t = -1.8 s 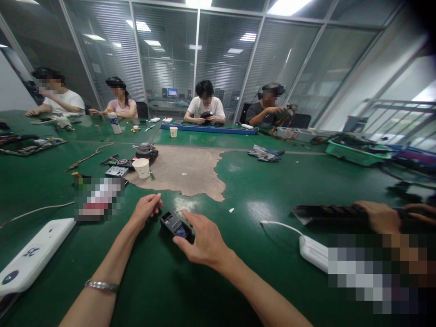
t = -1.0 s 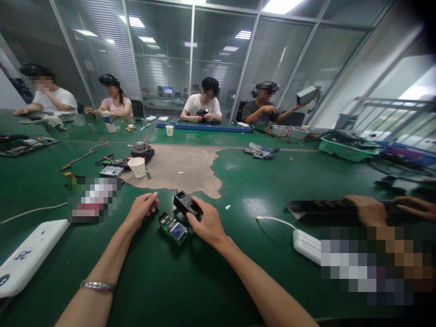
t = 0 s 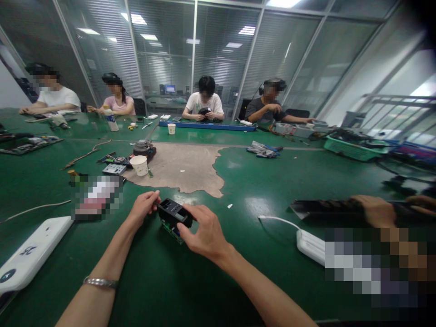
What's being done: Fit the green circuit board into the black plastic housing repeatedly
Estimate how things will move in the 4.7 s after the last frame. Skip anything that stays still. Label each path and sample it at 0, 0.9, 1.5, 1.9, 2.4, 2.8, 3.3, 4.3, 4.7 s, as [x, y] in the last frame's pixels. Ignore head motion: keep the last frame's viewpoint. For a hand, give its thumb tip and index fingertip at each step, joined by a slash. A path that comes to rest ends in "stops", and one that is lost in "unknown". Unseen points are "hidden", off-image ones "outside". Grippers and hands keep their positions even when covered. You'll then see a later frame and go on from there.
black plastic housing: [174, 214] [173, 227] [189, 209] [187, 212] [187, 211] [173, 222] [173, 226] [190, 210] [190, 213]
right hand: [183, 225]/[182, 208] [174, 241]/[176, 212] [191, 217]/[191, 200] [193, 223]/[192, 200] [194, 221]/[195, 204] [176, 237]/[177, 215] [175, 248]/[179, 216] [193, 219]/[194, 201] [194, 224]/[196, 201]

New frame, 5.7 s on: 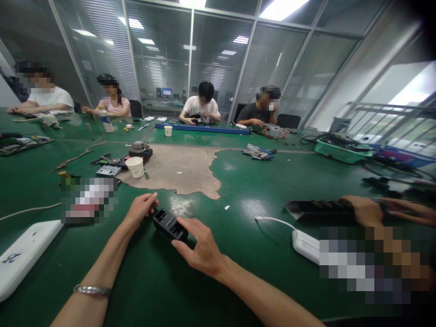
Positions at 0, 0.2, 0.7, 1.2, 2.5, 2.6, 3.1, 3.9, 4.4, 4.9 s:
black plastic housing: [170, 226] [171, 229] [172, 229] [186, 209] [174, 222] [173, 223] [172, 230] [176, 218] [186, 212] [185, 210]
right hand: [177, 244]/[177, 219] [179, 247]/[180, 217] [176, 250]/[178, 218] [191, 223]/[195, 202] [183, 237]/[184, 212] [182, 237]/[183, 213] [181, 247]/[179, 225] [187, 233]/[189, 208] [192, 224]/[193, 204] [192, 221]/[194, 203]

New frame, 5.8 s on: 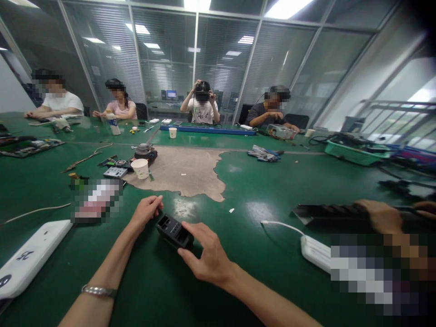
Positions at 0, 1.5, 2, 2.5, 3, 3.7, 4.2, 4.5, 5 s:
black plastic housing: [174, 232] [191, 217] [192, 218] [176, 228] [175, 237] [176, 232] [191, 217] [191, 219] [176, 222]
right hand: [184, 252]/[183, 223] [197, 226]/[196, 208] [197, 227]/[198, 208] [185, 243]/[187, 218] [181, 257]/[182, 224] [187, 245]/[185, 220] [198, 224]/[198, 206] [198, 230]/[199, 205] [188, 231]/[187, 211]

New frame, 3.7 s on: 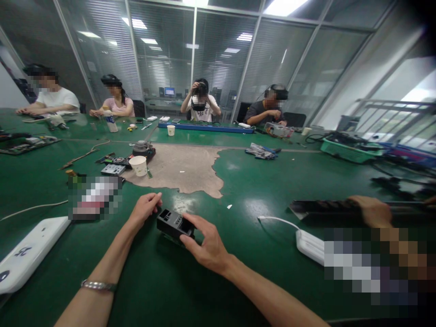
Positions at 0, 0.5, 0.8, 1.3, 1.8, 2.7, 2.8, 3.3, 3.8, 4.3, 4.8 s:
black plastic housing: [175, 226] [190, 212] [190, 214] [175, 217] [176, 230] [176, 222] [176, 222] [184, 205] [194, 205] [191, 198] [177, 213]
left hand: [162, 194]/[161, 203] [162, 195]/[162, 204] [162, 195]/[162, 204] [162, 196]/[160, 206] [162, 195]/[161, 205] [161, 197]/[162, 203] [163, 198]/[164, 203] [166, 201]/[167, 204] stops
right hand: [186, 238]/[183, 214] [197, 219]/[197, 201] [197, 224]/[197, 200] [187, 226]/[186, 206] [185, 242]/[183, 218] [180, 235]/[181, 208] [180, 233]/[180, 208] [190, 217]/[192, 197] [198, 213]/[199, 194] [196, 207]/[199, 190] [181, 223]/[182, 204]

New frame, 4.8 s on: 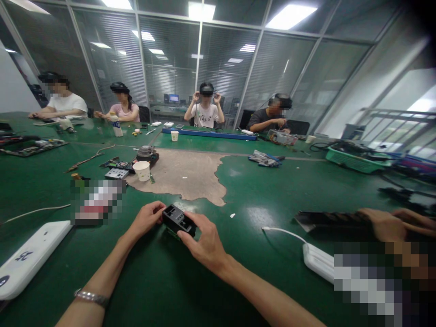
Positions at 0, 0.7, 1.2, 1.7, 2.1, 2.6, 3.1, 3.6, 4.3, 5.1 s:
black plastic housing: [179, 222] [180, 228] [192, 207] [193, 215] [187, 211] [180, 223] [180, 228] [182, 218] [190, 212] [180, 220]
right hand: [182, 233]/[184, 213] [183, 244]/[186, 216] [198, 217]/[200, 201] [199, 225]/[201, 204] [196, 221]/[198, 204] [188, 236]/[190, 213] [184, 246]/[189, 216] [192, 231]/[193, 209] [197, 219]/[198, 203] [192, 231]/[193, 210]

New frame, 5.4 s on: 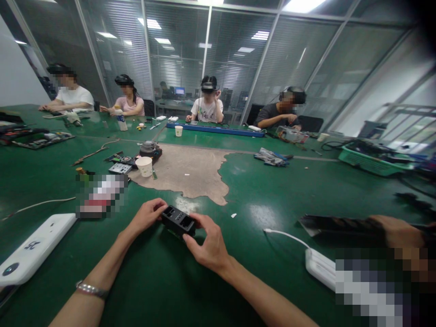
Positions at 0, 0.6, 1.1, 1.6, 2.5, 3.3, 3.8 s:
black plastic housing: [178, 222] [180, 227] [191, 210] [193, 212] [178, 224] [178, 221] [191, 208]
right hand: [189, 236]/[190, 215] [184, 242]/[187, 218] [198, 220]/[201, 202] [199, 222]/[202, 204] [187, 238]/[189, 215] [188, 233]/[190, 216] [199, 217]/[201, 204]

